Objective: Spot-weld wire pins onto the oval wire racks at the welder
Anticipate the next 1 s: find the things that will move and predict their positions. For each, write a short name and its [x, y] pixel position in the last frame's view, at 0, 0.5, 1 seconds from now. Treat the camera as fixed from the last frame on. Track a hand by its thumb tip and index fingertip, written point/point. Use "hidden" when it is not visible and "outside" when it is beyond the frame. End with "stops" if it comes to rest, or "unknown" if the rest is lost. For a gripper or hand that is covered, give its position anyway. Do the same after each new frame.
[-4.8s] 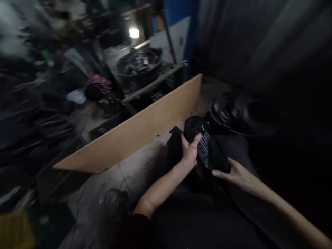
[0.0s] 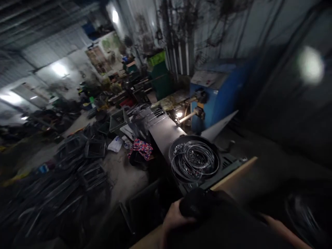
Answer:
black fabric waist belt with buckle: hidden [230, 215] outside

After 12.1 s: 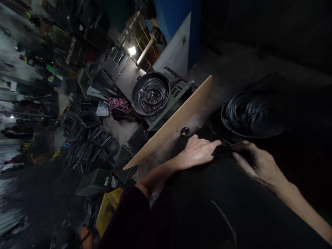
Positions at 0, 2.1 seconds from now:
black fabric waist belt with buckle: [222, 150] [152, 115]
left hand: [215, 150]/[217, 148] [157, 117]/[156, 115]
right hand: [233, 153]/[232, 151] [151, 109]/[157, 113]

